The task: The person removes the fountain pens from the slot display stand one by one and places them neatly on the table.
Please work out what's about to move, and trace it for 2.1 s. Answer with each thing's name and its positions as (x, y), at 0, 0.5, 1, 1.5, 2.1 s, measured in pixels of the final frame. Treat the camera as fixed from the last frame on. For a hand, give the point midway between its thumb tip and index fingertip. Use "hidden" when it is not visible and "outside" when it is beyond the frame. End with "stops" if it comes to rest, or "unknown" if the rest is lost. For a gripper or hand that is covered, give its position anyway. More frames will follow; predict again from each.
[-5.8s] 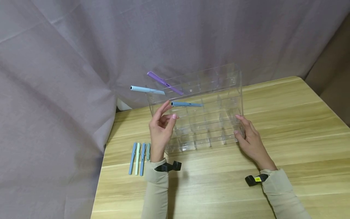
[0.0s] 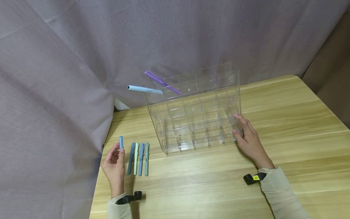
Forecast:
steel blue fountain pen: (121, 147) (124, 149) (127, 152) stops
left hand: (128, 146) (129, 148) (132, 150) stops

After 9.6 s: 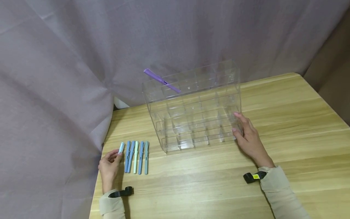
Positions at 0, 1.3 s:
left hand: (127, 150) (129, 138)

